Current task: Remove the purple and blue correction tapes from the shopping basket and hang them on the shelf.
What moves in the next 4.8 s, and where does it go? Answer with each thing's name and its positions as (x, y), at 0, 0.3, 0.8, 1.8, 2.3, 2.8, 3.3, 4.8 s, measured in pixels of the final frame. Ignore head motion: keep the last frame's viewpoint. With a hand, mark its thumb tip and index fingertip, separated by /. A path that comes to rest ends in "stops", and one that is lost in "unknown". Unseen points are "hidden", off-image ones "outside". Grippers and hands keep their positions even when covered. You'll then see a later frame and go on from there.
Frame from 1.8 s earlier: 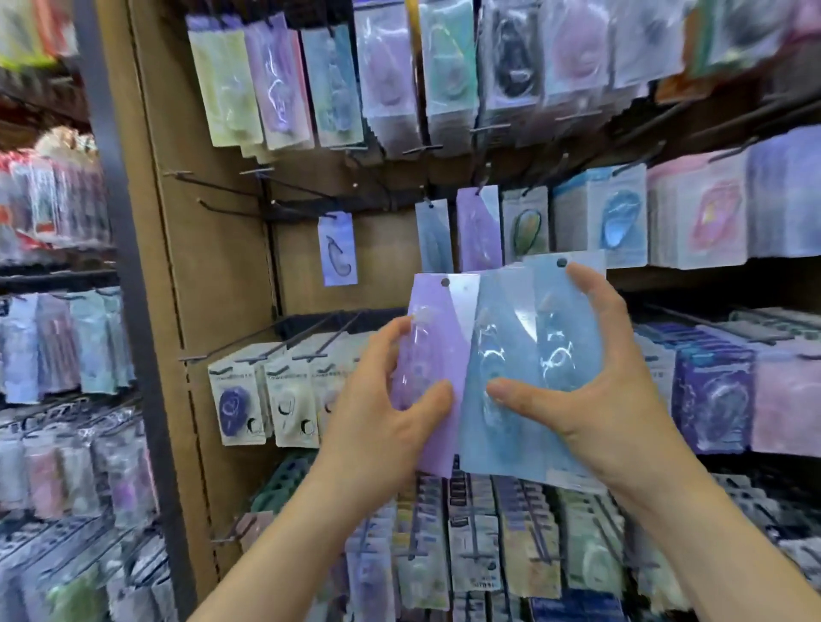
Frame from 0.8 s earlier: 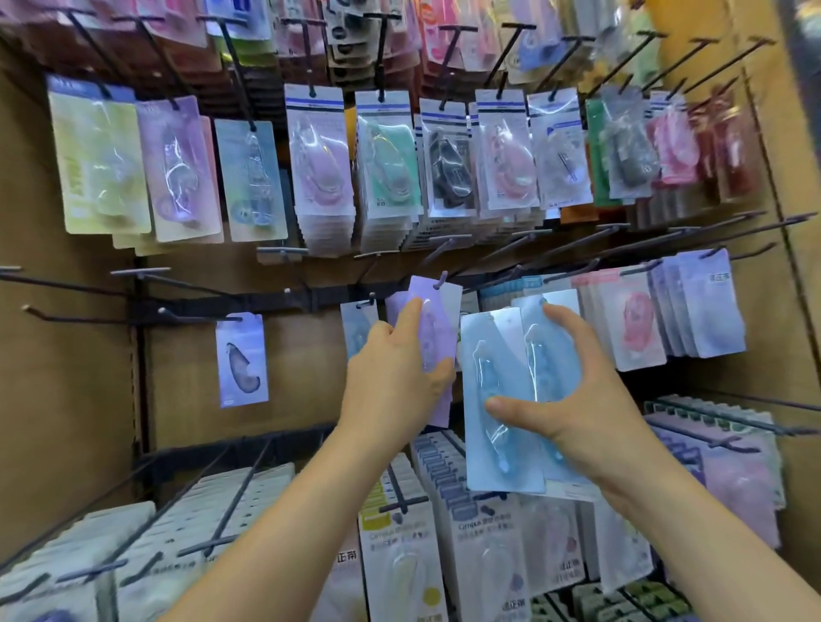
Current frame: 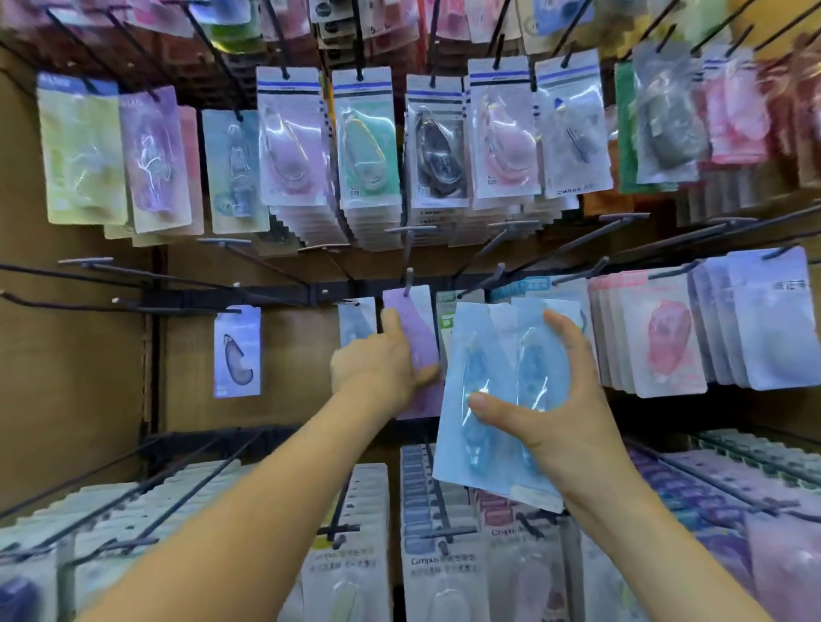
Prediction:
purple correction tape pack: (413, 346) (391, 339) stops
blue correction tape pack: (475, 395) (470, 390) (453, 393) (299, 378) (213, 389) (270, 379) (303, 380) (349, 331)
blue correction tape pack: (539, 385) (534, 390) (520, 400) (444, 376) (416, 374) (406, 386) (418, 394) (410, 390)
pink correction tape pack: hidden hidden hidden (477, 482) (466, 470) (454, 457) (464, 468) (413, 483)
green Campus correction tape pack: hidden hidden hidden (395, 376) (370, 391) (357, 402) (369, 407) (358, 396)
left hand: (428, 351)/(388, 319) (479, 369)/(472, 352) (489, 424)/(470, 368) (311, 391)/(284, 326) (249, 420)/(214, 337) (303, 394)/(270, 316) (330, 388)/(295, 315) (350, 397)/(372, 358)
right hand: (458, 409)/(530, 311) (469, 395)/(559, 306) (481, 384)/(499, 340) (420, 409)/(442, 350) (394, 412)/(411, 315) (383, 418)/(405, 359) (398, 420)/(429, 365) (394, 385)/(411, 357)

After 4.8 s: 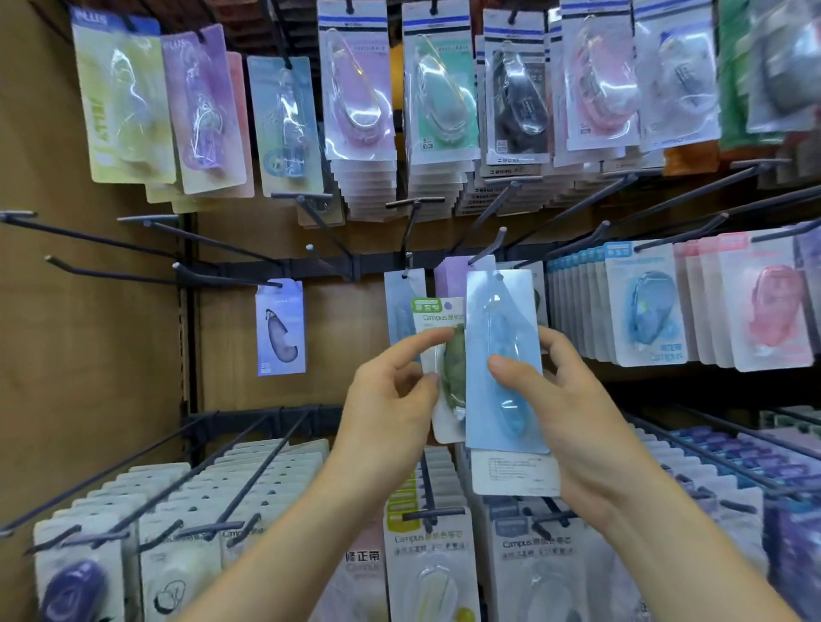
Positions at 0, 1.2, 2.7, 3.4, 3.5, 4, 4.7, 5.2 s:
blue correction tape pack: (504, 362) (462, 361) (235, 413) (212, 409) (204, 409) (176, 412) (255, 385) (299, 386)
pink correction tape pack: (516, 462) (543, 415) (371, 359) (347, 329) (348, 324) (359, 326) (322, 285) (322, 285)
green Campus correction tape pack: (445, 369) hidden (289, 384) (259, 379) (250, 378) (227, 383) (293, 350) (358, 359)
left hand: (434, 370)/(463, 327) (472, 355)/(470, 361) (288, 381)/(290, 333) (247, 377)/(246, 348) (239, 375)/(235, 342) (211, 375)/(202, 339) (280, 358)/(250, 306) (325, 404)/(283, 311)
right hand: (490, 356)/(500, 327) (556, 359)/(506, 322) (366, 391)/(379, 325) (334, 340)/(326, 328) (333, 340)/(334, 323) (341, 353)/(346, 352) (271, 385)/(314, 272) (334, 377)/(346, 331)

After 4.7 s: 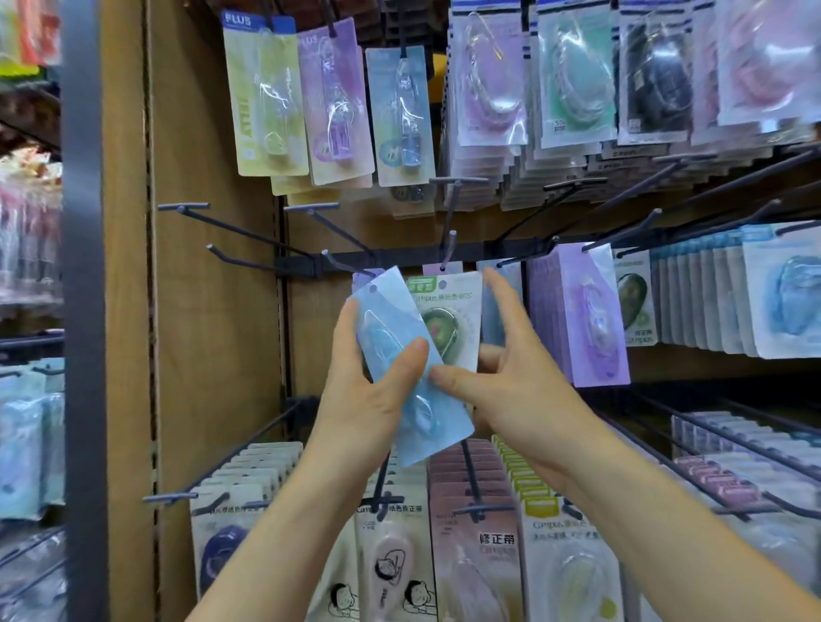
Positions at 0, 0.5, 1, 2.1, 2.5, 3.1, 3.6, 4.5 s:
blue correction tape pack: (405, 367) (449, 368) (488, 382) (564, 341) (561, 343) (547, 341) (569, 327) (503, 310)
green Campus correction tape pack: (444, 333) (511, 343) (565, 396) (646, 389) (653, 402) (638, 463) (665, 465) (666, 380)
left hand: (431, 341)/(397, 291) (484, 386)/(428, 295) (516, 424)/(476, 334) (575, 222)/(573, 226) (562, 224)/(558, 240) (565, 218)/(564, 239) (537, 281)/(518, 265) (517, 342)/(492, 275)
right hand: (425, 367)/(470, 256) (484, 361)/(503, 315) (529, 341)/(508, 342) (600, 333)/(574, 331) (600, 323)/(575, 339) (569, 439)/(550, 402) (606, 375)/(608, 423) (667, 362)/(663, 320)

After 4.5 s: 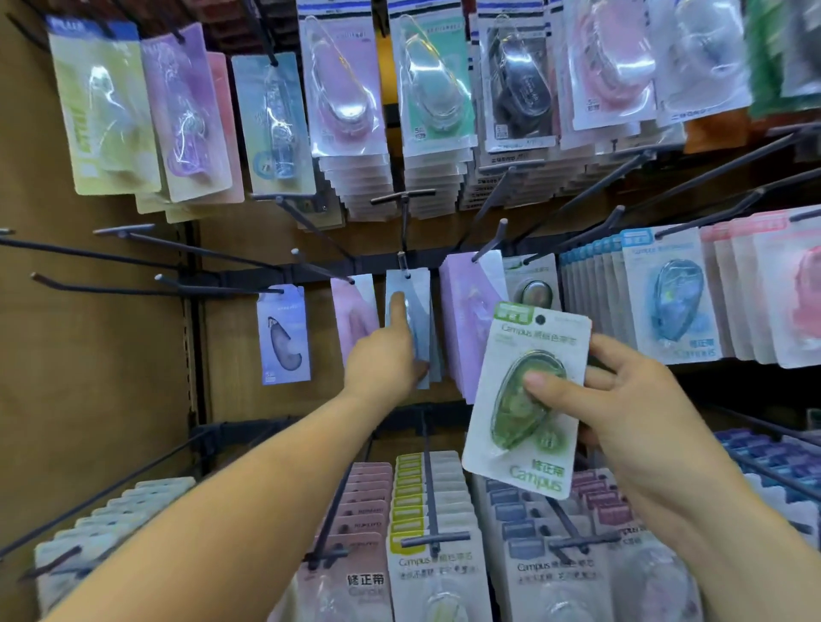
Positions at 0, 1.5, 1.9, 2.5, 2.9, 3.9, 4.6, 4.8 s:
green Campus correction tape pack: (526, 399) (635, 287) (670, 290) (665, 288) (653, 283) (594, 298) (616, 379) hidden
left hand: (424, 356)/(395, 288) (615, 197)/(619, 201) (610, 204)/(625, 222) (578, 236)/(560, 226) (633, 304)/(580, 242) (562, 313)/(554, 270) outside unknown
right hand: (523, 380)/(527, 335) (633, 369)/(621, 384) (684, 333)/(661, 399) (703, 310)/(700, 304) (664, 309)/(660, 300) (684, 400)/(645, 385) outside outside

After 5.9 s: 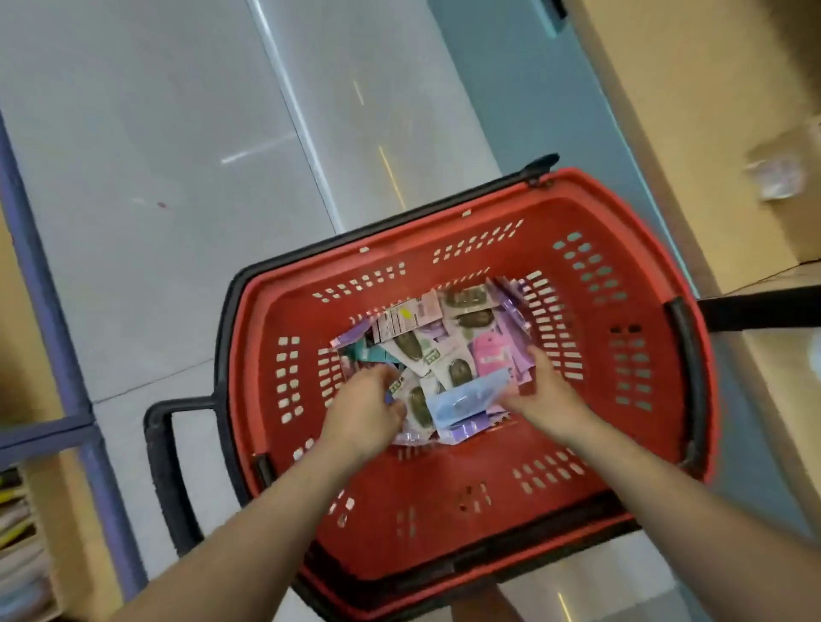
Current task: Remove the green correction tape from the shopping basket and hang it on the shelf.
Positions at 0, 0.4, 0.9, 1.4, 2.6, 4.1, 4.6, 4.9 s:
green Campus correction tape pack: (417, 405) (422, 409) (432, 403) (457, 373) hidden hidden hidden hidden
green Campus correction tape pack: (455, 369) (455, 369) (469, 385) (505, 352) hidden hidden hidden hidden
gray correction tape box: hidden hidden hidden (450, 339) (458, 595) hidden hidden hidden
left hand: (398, 401)/(397, 377) (425, 373)/(408, 373) (434, 382)/(424, 370) (448, 352)/(442, 341) unknown
right hand: (501, 402)/(523, 349) (450, 373)/(441, 323) (480, 380)/(476, 349) (507, 355)/(511, 338) unknown

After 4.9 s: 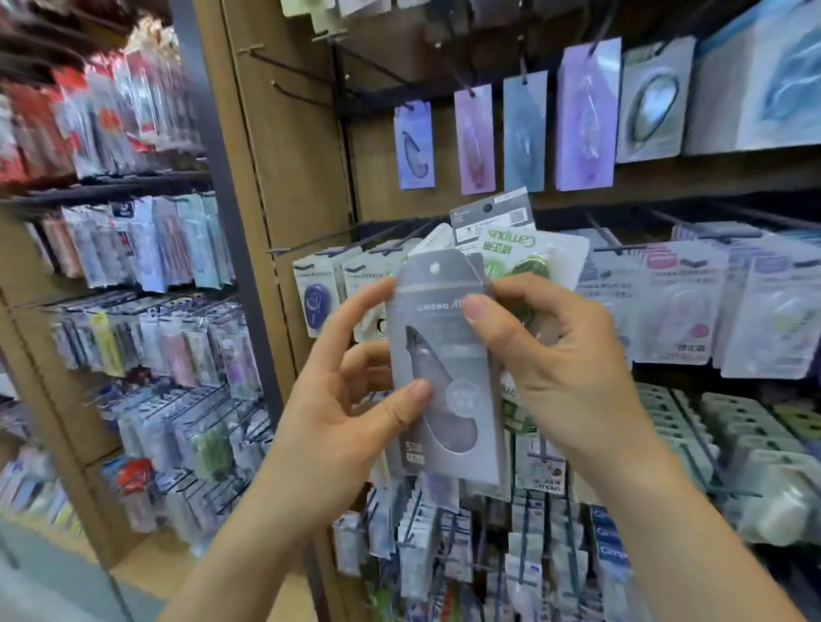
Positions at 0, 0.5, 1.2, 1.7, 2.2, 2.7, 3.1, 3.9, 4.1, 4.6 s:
green Campus correction tape pack: (434, 244) hidden hidden hidden (357, 174) (370, 169) (351, 155) (394, 160) (366, 154) (336, 136)
green Campus correction tape pack: (529, 282) (435, 189) (316, 176) (322, 180) (387, 176) (401, 175) (384, 166) (313, 169) (344, 192) (317, 151)
gray correction tape box: (444, 372) (267, 105) (81, 42) (117, 60) (273, 112) (284, 114) stops
pink correction tape pack: (493, 215) (416, 138) (305, 123) (343, 131) (375, 137) (391, 129) (415, 185) (435, 153) (410, 153) (356, 118)
left hand: (430, 388)/(400, 283) (360, 225)/(335, 158) (262, 155)/(250, 112) (278, 129)/(277, 104) (336, 136)/(331, 111) (355, 152)/(350, 140) (371, 154)/(372, 164) (331, 170)/(309, 106) (362, 154)/(381, 178) (353, 140)/(368, 169)
right hand: (464, 297)/(460, 313) (380, 182)/(394, 200) (282, 139)/(288, 161) (301, 137)/(300, 163) (380, 173)/(367, 149) (391, 171)/(423, 107) (376, 168)/(387, 124) (411, 160)/(428, 135) (388, 159)/(396, 134) (342, 146)/(373, 77)

